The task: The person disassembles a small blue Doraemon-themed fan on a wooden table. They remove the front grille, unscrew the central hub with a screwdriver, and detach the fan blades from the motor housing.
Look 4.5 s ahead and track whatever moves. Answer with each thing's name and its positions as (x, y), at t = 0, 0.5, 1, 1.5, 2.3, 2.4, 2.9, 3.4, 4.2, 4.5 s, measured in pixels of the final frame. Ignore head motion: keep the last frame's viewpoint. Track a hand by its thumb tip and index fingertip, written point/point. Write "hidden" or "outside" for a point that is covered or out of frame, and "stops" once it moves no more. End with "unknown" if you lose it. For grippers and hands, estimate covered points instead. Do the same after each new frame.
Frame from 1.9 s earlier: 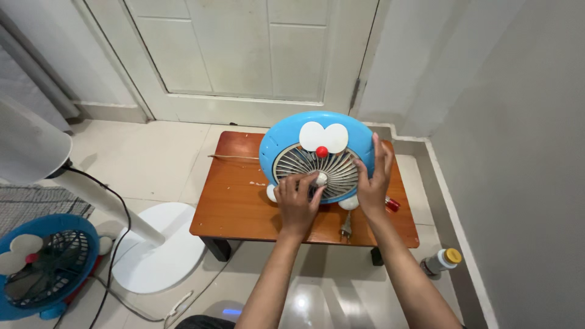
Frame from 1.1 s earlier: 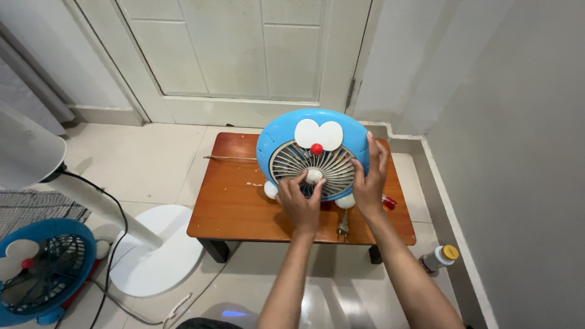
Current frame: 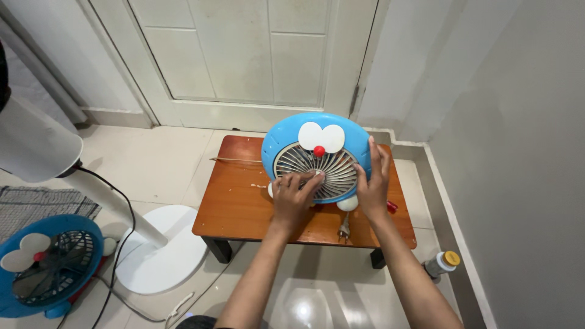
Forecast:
left hand: (316, 186)/(320, 176) (325, 185)/(310, 173) (308, 183)/(317, 171) (309, 183)/(314, 173) (306, 192)/(306, 176) (308, 204)/(309, 177) (312, 185)/(310, 173) (315, 192)/(304, 179) (308, 184)/(314, 174) (312, 188)/(311, 174)
right hand: (357, 164)/(372, 138) (356, 163)/(372, 136) (330, 209)/(327, 182) (324, 205)/(325, 179) (327, 194)/(322, 174) (326, 194)/(322, 175) (328, 209)/(324, 181) (330, 201)/(321, 181) (324, 210)/(324, 181) (327, 206)/(323, 179)

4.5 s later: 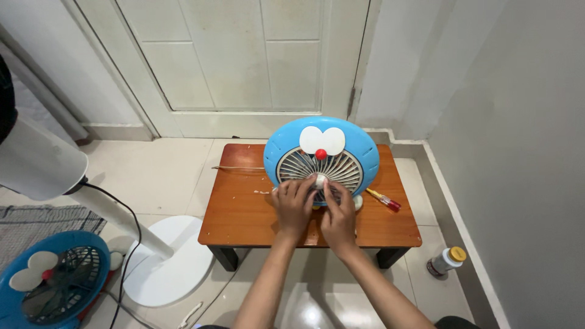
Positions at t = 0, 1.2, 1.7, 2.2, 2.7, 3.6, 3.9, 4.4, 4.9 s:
left hand: (315, 191)/(313, 177) (316, 193)/(307, 180) (312, 198)/(304, 184) (309, 195)/(312, 180) (308, 202)/(307, 183) (303, 215)/(307, 189) (305, 217)/(309, 191) (306, 201)/(319, 177) (306, 213)/(305, 185)

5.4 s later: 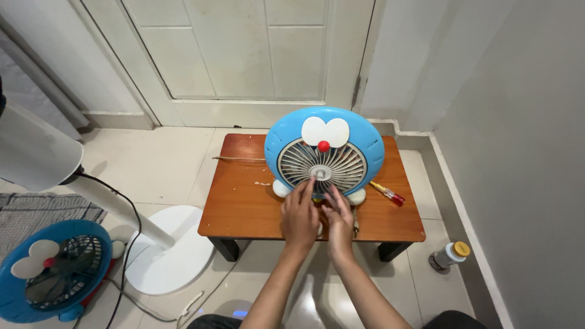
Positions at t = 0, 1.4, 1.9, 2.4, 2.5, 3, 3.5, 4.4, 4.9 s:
small white round knob: (319, 227) (287, 207) (238, 219) (218, 218) stops
left hand: (312, 204)/(312, 179) (285, 213)/(284, 201) (241, 230)/(232, 213) (220, 227)/(211, 214) (221, 226)/(212, 213) (224, 223)/(211, 203) (272, 200)/(264, 184) (299, 177)/(297, 166) (295, 168)/(294, 163)
right hand: (330, 209)/(333, 186) (300, 221)/(297, 206) (251, 221)/(242, 210) (240, 221)/(226, 212) (241, 222)/(227, 212) (256, 220)/(238, 201) (315, 208)/(301, 187) (360, 175)/(359, 166) (365, 169)/(361, 165)

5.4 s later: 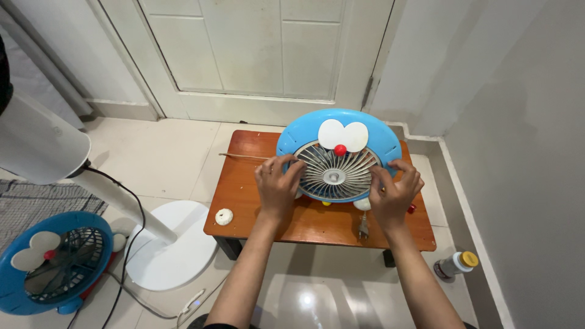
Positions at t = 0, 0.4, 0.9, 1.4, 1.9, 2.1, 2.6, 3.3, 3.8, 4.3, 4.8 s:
left hand: (305, 169)/(301, 165) (303, 169)/(300, 165) (302, 169)/(299, 165) (303, 169)/(299, 166) (300, 166)/(299, 162) (300, 169)/(299, 165) (297, 170)/(298, 165) (293, 185)/(298, 163) (296, 169)/(296, 161) stops

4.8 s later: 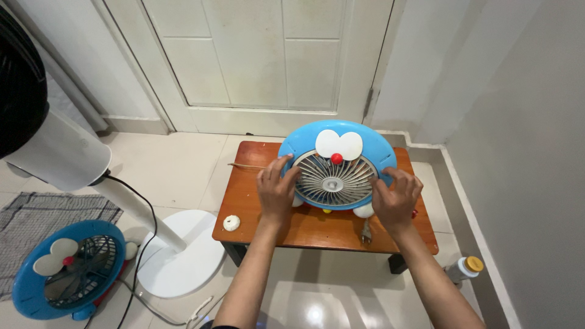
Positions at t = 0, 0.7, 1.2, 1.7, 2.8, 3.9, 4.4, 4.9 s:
round cream fan grille: (334, 181) (333, 180) (332, 183) (332, 190) (239, 211) (243, 212) (243, 216) (244, 217)
left hand: (302, 173)/(297, 168) (298, 173)/(297, 171) (299, 173)/(296, 169) (296, 182)/(294, 178) (206, 206)/(204, 203) (211, 207)/(211, 206) (240, 207)/(232, 190) (297, 200)/(294, 188)
right hand: (371, 179)/(374, 183) (373, 180)/(375, 183) (373, 184)/(374, 185) (376, 190)/(373, 189) (277, 200)/(273, 196) (277, 200)/(272, 197) (280, 203)/(272, 197) (331, 207)/(328, 200)

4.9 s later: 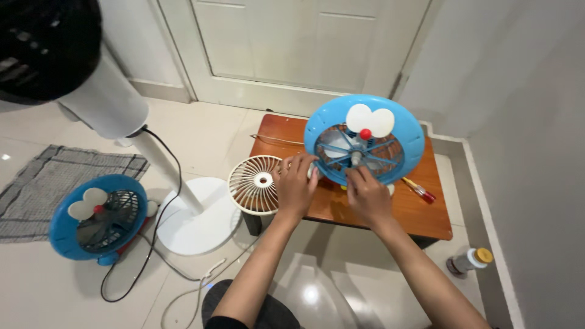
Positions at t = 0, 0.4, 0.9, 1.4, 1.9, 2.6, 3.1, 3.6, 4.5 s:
red and yellow screwdriver: (418, 189) (418, 189) (418, 189) (418, 189) (418, 189) (416, 190) (425, 179) (366, 185) (363, 188)
left hand: (316, 171)/(314, 158) (341, 172)/(335, 159) (320, 158)/(307, 131) (317, 161)/(312, 133) (354, 196)/(358, 171) (396, 211)/(404, 196) (387, 201)/(392, 191) (363, 195)/(361, 181) (365, 192)/(360, 181)
right hand: (348, 180)/(346, 172) (375, 179)/(382, 163) (379, 171)/(412, 147) (398, 162)/(414, 137) (408, 185)/(424, 163) (422, 200)/(425, 196) (424, 200)/(423, 196) (367, 206)/(365, 202) (365, 206)/(358, 204)

